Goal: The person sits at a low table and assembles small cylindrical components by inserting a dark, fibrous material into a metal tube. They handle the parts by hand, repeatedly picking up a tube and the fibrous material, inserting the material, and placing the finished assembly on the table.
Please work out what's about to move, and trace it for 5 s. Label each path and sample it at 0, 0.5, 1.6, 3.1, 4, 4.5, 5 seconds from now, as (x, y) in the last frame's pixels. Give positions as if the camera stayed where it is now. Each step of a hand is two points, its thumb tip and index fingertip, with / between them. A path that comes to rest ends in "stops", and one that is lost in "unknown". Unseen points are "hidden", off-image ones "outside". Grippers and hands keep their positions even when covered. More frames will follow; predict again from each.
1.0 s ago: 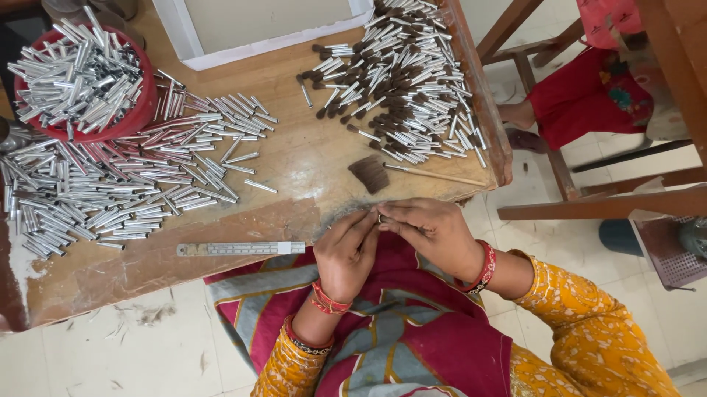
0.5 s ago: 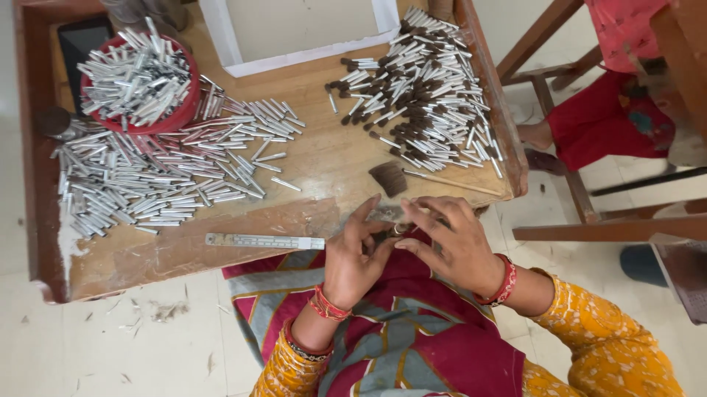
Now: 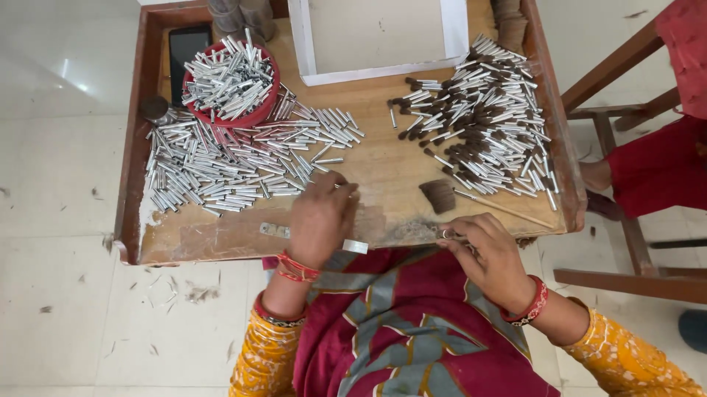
small tuft of dark bristles: hidden hidden hidden hidden (444, 255) (446, 268) (448, 275)
left hand: (353, 204)/(355, 190) (335, 191)/(332, 179) (399, 233)/(397, 220) (435, 240)/(431, 227) (433, 261)/(443, 258) (436, 272)/(441, 273) (435, 276)/(434, 274)
right hand: (447, 244)/(448, 229) (442, 240)/(439, 222) (442, 245)/(438, 226) (448, 248)/(441, 218) (458, 257)/(452, 251) (456, 271)/(448, 263) (457, 291)/(448, 261)

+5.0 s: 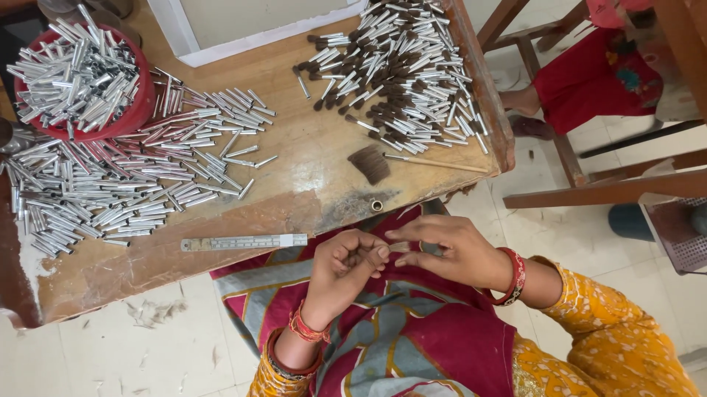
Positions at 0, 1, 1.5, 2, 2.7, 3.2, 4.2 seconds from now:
silver metal tube: (245, 190) (242, 203) (364, 254) (373, 257) (365, 246) stops
small tuft of dark bristles: (395, 247) (384, 248) (377, 248) (382, 258) (375, 247) (375, 253) (380, 249)
left hand: (383, 251)/(383, 249) (244, 205)/(239, 201) (358, 247)/(355, 243) (365, 249)/(363, 246) (358, 245)/(354, 242) (359, 248)/(356, 245) (360, 252)/(356, 245)
right hand: (407, 261)/(391, 234) (397, 251)/(384, 243) (396, 256)/(388, 248) (391, 257)/(388, 247) (386, 253)/(374, 239) (384, 261)/(369, 240) (384, 263)/(377, 237)

